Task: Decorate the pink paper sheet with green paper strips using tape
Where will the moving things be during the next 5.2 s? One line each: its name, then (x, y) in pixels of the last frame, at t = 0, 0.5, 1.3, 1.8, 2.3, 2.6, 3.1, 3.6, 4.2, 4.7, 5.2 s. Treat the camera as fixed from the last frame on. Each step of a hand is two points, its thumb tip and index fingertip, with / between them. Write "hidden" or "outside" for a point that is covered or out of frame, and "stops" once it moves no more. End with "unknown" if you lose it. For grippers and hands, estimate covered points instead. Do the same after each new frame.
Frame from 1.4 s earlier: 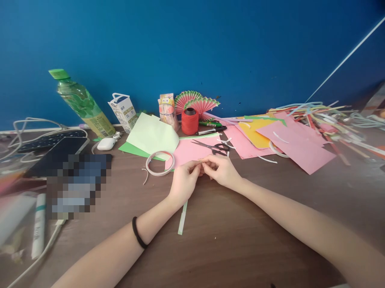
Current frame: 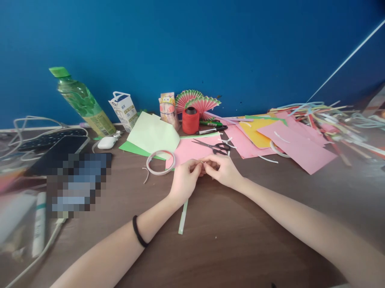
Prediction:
light green paper strip: (185, 205) (185, 205) (186, 204) (185, 206) (185, 207) (185, 207) (186, 202) (186, 198) (187, 195) (190, 193) (193, 189)
white tape backing piece: hidden hidden hidden hidden hidden hidden (204, 160) (224, 137) (222, 134) hidden hidden
right hand: (205, 166)/(199, 166) (206, 165)/(199, 165) (205, 164)/(202, 167) (205, 165)/(203, 168) (205, 165)/(203, 168) (205, 165)/(204, 169) (206, 160)/(207, 162) (228, 138)/(229, 141) (226, 137)/(224, 139) (204, 150)/(201, 156) (204, 154)/(208, 158)

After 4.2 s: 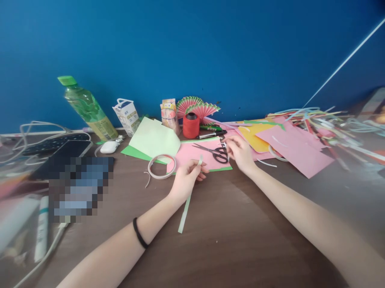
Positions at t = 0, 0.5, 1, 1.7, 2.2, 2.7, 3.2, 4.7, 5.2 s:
light green paper strip: (189, 198) (191, 197) (194, 193) (193, 186) (201, 151) (198, 151) (197, 152) (197, 161) (197, 161)
left hand: (202, 166)/(206, 166) (206, 167)/(210, 169) (206, 168)/(211, 171) (204, 171)/(210, 169) (200, 162)/(203, 169) (199, 163)/(201, 165) (199, 165)/(202, 165) (203, 170)/(207, 177) (203, 170)/(207, 178)
right hand: (226, 142)/(224, 144) (205, 155)/(202, 160) (205, 158)/(209, 163) (210, 151)/(215, 156) (230, 133)/(232, 141) unknown

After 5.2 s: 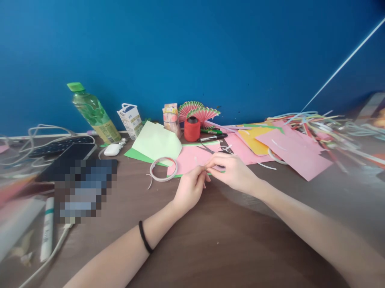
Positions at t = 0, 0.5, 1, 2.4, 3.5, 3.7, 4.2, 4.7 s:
light green paper strip: (199, 163) (198, 163) (196, 163) (209, 158) (202, 162) (202, 162) (207, 153) (211, 154)
white tape backing piece: hidden hidden hidden (228, 143) (240, 152) stops
right hand: (211, 168)/(209, 174) (211, 168)/(209, 173) (211, 169)/(209, 172) (233, 142)/(234, 144) (213, 167)/(207, 170) (205, 167)/(202, 172) (207, 160)/(206, 162) (218, 145)/(213, 150)

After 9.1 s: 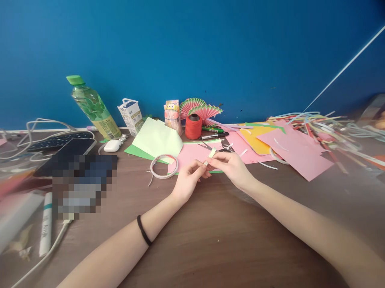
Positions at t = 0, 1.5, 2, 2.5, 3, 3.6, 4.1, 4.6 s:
light green paper strip: (212, 154) (211, 154) (203, 159) (203, 159) (210, 156) stops

